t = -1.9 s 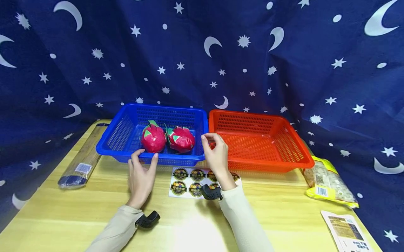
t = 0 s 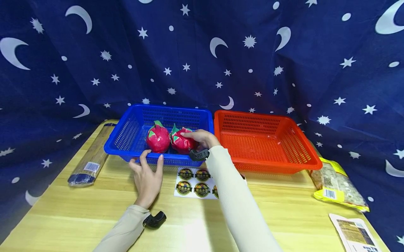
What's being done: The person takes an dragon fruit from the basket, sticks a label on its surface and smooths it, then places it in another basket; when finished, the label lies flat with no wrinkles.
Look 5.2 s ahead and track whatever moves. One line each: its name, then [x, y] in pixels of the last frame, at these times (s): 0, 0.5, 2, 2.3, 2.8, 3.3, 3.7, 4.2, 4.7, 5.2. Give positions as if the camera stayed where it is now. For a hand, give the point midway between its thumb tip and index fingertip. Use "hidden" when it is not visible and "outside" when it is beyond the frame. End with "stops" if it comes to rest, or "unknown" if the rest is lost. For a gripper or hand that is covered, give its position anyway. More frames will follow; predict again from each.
pink dragon fruit with green tips: [183, 141] [181, 141] [183, 135] [186, 131] [188, 179] [188, 218] [190, 220] [187, 223] stops
right hand: [188, 137] [185, 136] [189, 128] [196, 125] [201, 174] [201, 218] [202, 225] [202, 229] [204, 224] [215, 216]

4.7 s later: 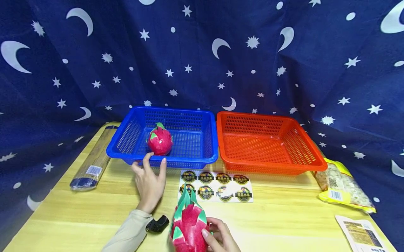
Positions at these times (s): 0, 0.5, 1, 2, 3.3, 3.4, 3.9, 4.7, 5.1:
round black and gold label: [187, 190] [187, 190] [187, 190] [187, 190] [191, 190] [191, 190] [192, 189] [193, 189] [196, 188]
left hand: [161, 158] [159, 164] [180, 173] [180, 180] [182, 179] [183, 179] [187, 180] stops
right hand: [208, 228] [220, 219] [229, 209] [202, 183] [199, 187] [200, 187] [200, 185] [198, 185] [200, 182]

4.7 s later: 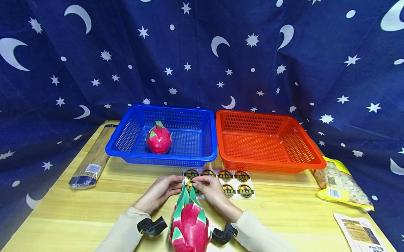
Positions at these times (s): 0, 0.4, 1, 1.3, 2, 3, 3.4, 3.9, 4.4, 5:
pink dragon fruit with green tips: [189, 225] [189, 225] [189, 225] [189, 225] [189, 225] [192, 228] [193, 224] [195, 216] [195, 208] [194, 207]
round black and gold label: [192, 187] [195, 186] [201, 181] [205, 183] [213, 203] [210, 228] [211, 228] [211, 222] [209, 218] [205, 217]
left hand: [186, 180] [186, 181] [186, 180] [183, 177] [179, 213] [185, 225] [188, 220] [192, 207] [192, 199] [190, 199]
right hand: [197, 183] [199, 181] [207, 176] [211, 177] [220, 198] [219, 221] [219, 220] [220, 213] [216, 210] [210, 209]

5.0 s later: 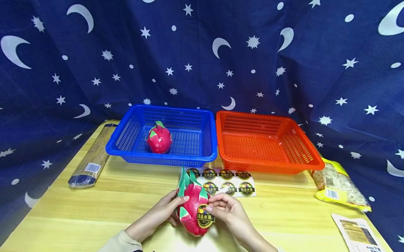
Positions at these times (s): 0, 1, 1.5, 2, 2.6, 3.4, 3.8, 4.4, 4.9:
right hand: [211, 209] [211, 205] [211, 205] [217, 201] [213, 202] [215, 200] [216, 200] [209, 200] [207, 201]

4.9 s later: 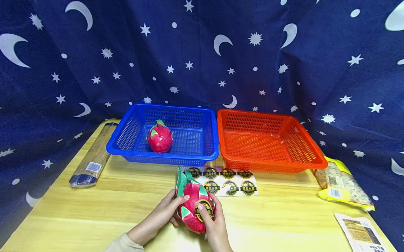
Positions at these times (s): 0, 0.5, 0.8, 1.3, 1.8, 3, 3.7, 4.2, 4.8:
pink dragon fruit with green tips: [196, 206] [196, 206] [196, 206] [195, 206] [196, 206] [200, 213] [208, 217] [230, 183] [254, 145]
round black and gold label: [204, 211] [204, 212] [203, 211] [202, 210] [203, 211] [207, 223] [212, 230] [232, 192] [255, 151]
left hand: [191, 197] [191, 197] [191, 197] [190, 197] [190, 197] [195, 201] [205, 203] [214, 179] [236, 157]
right hand: [209, 201] [205, 203] [206, 203] [214, 199] [215, 201] [216, 202] [224, 206] unknown

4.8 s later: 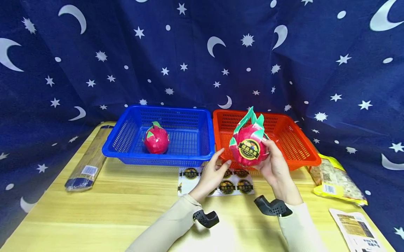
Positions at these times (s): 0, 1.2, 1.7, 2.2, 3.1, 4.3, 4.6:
pink dragon fruit with green tips: [248, 143] [236, 145] stops
round black and gold label: [249, 149] [232, 147] [229, 148] stops
left hand: [232, 156] [232, 155] [232, 155] [232, 155] [191, 158] [133, 154] [134, 155]
right hand: [265, 139] [243, 142] [240, 144] [238, 142] [243, 132] [196, 129] [180, 122]

